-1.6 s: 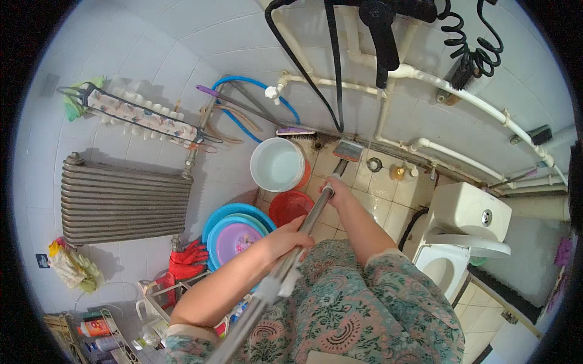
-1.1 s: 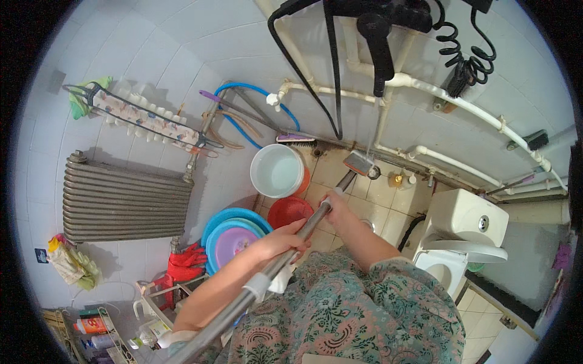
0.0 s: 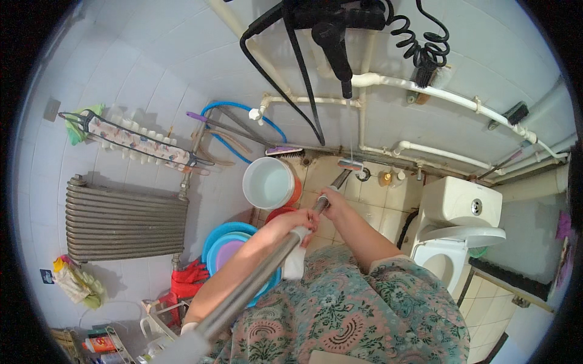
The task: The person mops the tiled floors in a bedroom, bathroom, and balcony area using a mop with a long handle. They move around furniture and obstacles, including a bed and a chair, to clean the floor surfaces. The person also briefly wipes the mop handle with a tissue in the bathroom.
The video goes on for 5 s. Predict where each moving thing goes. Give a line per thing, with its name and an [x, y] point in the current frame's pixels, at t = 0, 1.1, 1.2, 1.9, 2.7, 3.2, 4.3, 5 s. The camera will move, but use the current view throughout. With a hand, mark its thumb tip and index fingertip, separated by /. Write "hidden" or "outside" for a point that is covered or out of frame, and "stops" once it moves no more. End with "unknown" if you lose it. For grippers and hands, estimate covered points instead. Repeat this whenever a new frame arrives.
long-handled flat mop: [310, 221] [306, 208] [306, 207] [296, 217] [304, 209] [296, 217] [296, 210] [297, 200]
white tissue: [293, 264] hidden hidden hidden [298, 241] [292, 253] hidden [283, 230]
left hand: [311, 225]/[317, 223] [306, 223]/[305, 207] [305, 222]/[303, 212] [286, 238]/[276, 240] [311, 211]/[305, 210] [302, 223]/[298, 223] [294, 227]/[285, 228] [299, 203]/[293, 203]
right hand: [321, 188]/[321, 190] [319, 185]/[321, 187] [320, 185]/[321, 186] [322, 190]/[324, 193] [308, 190]/[301, 193] [299, 198]/[296, 200] [320, 183]/[318, 186] [329, 179]/[334, 169]

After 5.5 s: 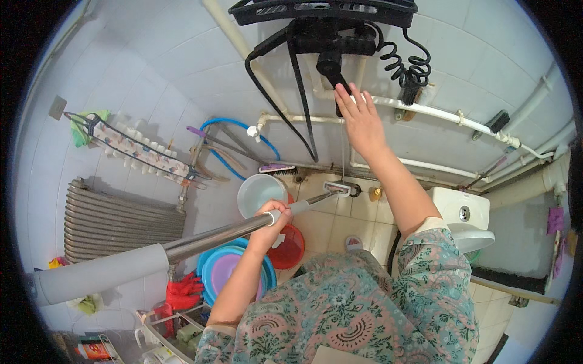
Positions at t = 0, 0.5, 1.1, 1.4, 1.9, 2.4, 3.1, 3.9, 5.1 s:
long-handled flat mop: [281, 214] [234, 257] [273, 346] outside outside hidden hidden hidden hidden
white tissue: [278, 241] [242, 235] [292, 343] outside outside hidden hidden hidden hidden
left hand: [290, 212]/[286, 213] [232, 248]/[227, 245] [277, 345]/[271, 336] outside outside unknown
right hand: [354, 118]/[337, 91] [386, 237]/[388, 227] [365, 336]/[372, 330] [370, 352]/[377, 345] outside outside [505, 360]/[504, 360] unknown

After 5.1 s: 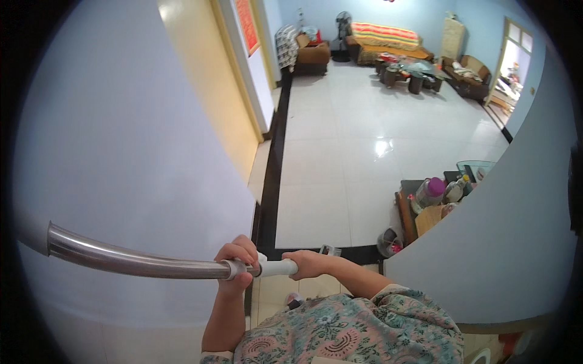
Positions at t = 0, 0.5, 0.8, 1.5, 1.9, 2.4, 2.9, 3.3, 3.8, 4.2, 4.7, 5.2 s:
long-handled flat mop: [246, 269] [241, 138] [257, 99] [243, 87] [233, 70] [222, 77] [205, 84] [189, 96] [165, 100] [157, 113] [149, 120] [147, 119]
white tissue: [261, 258] hidden hidden hidden hidden hidden hidden hidden hidden [144, 123] [126, 136] [129, 150]
pale yellow door: [214, 91] [214, 91] [214, 91] [214, 91] [214, 91] [214, 91] [180, 68] [169, 86] [194, 83] stops
left hand: [252, 275]/[247, 262] [240, 128]/[235, 134] [256, 93]/[253, 96] [243, 73]/[242, 73] [232, 68]/[231, 69] [222, 75]/[221, 76] [207, 81]/[206, 83] [190, 92]/[190, 94] [174, 101]/[167, 103] [143, 122]/[138, 123] [122, 131]/[117, 131] [122, 141]/[118, 145]
right hand: [293, 277]/[287, 266] [294, 184]/[293, 171] [315, 147]/[314, 145] [256, 103]/[251, 94] [245, 88]/[239, 84] [208, 85]/[197, 76] [192, 92]/[183, 85] [183, 95]/[174, 92] [167, 97]/[163, 99] [158, 115]/[156, 116] [151, 122]/[150, 123] [149, 121]/[150, 123]

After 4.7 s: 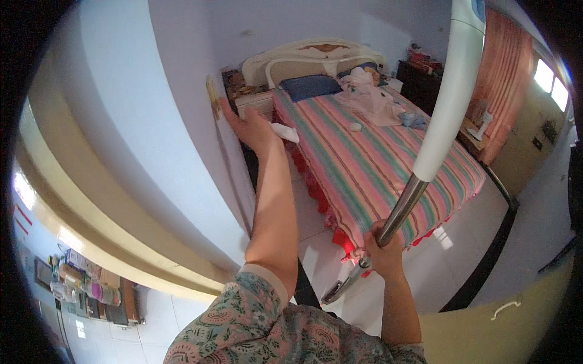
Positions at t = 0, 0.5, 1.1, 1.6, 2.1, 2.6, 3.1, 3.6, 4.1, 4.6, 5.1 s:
long-handled flat mop: [385, 235] [401, 234] [412, 231] [502, 267] [482, 253] [493, 207] [505, 201] [509, 189] [514, 167] [519, 149] [510, 146]
white tissue: [285, 133] [269, 139] [417, 224] [507, 244] [516, 223] [507, 174] hidden hidden hidden hidden hidden
left hand: [248, 113]/[229, 99] [239, 116]/[220, 106] [444, 204]/[441, 188] [509, 233]/[501, 233] [523, 217]/[514, 220] [511, 177]/[504, 172] [522, 183]/[522, 180] [525, 172]/[524, 169] [520, 165]/[520, 161] [521, 151]/[520, 150] [512, 147]/[510, 148]
right hand: [364, 233]/[371, 234] [381, 234]/[384, 236] [385, 237]/[389, 240] [458, 273]/[464, 259] [467, 263]/[458, 267] [481, 222]/[479, 223] [493, 214]/[491, 215] [498, 202]/[496, 203] [511, 172]/[508, 172] [520, 160]/[517, 160] [526, 166]/[525, 166]

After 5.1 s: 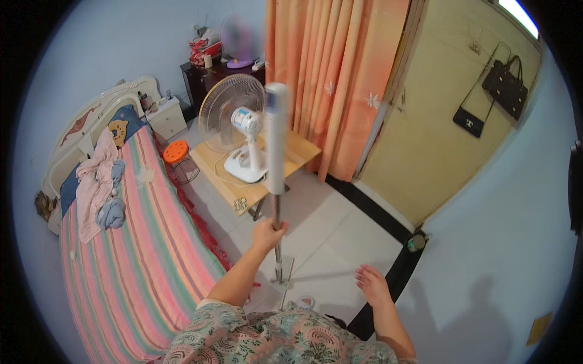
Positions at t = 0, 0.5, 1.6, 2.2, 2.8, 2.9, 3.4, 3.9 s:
long-handled flat mop: [277, 223] [339, 164] [356, 119] [358, 105] [357, 101] [355, 99] [354, 99] [360, 105]
yellow and red-brown door: [446, 118] [446, 118] [446, 118] [440, 114] [441, 118] [443, 124] [458, 136] [451, 182]
left hand: [288, 225]/[279, 230] [351, 157]/[340, 164] [362, 114]/[355, 119] [364, 104]/[358, 106] [363, 101]/[357, 102] [361, 99]/[355, 100] [360, 99]/[355, 100] [366, 107]/[362, 106]
right hand: [365, 272]/[362, 266] [413, 235]/[410, 232] [387, 134]/[385, 133] [401, 101]/[404, 99] [400, 96]/[399, 100] [400, 98]/[398, 102] [400, 114]/[397, 120] [412, 142]/[406, 146]

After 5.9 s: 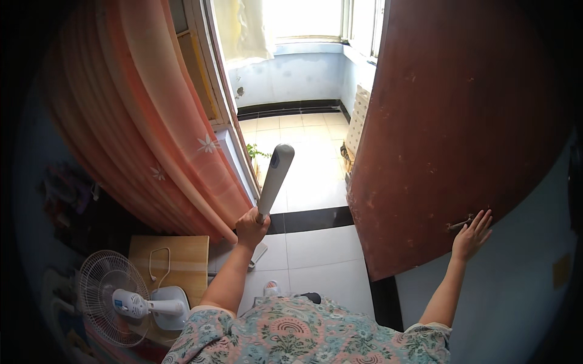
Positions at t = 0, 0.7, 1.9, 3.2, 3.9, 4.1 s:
long-handled flat mop: [261, 217] [219, 180] [289, 109] [271, 71] [229, 67] [223, 69]
white tissue: hidden hidden [285, 70] [264, 46] [220, 46] [215, 48]
yellow and red-brown door: [442, 136] [444, 164] [444, 164] hidden hidden hidden
left hand: [267, 215]/[260, 216] [227, 170]/[223, 178] [290, 73]/[287, 74] [273, 45]/[267, 44] [228, 40]/[223, 41] [222, 43]/[218, 43]
right hand: [470, 224]/[485, 209] [364, 212]/[368, 201] [294, 126]/[295, 128] [270, 90]/[271, 91] [232, 87]/[232, 87] [225, 89]/[225, 89]

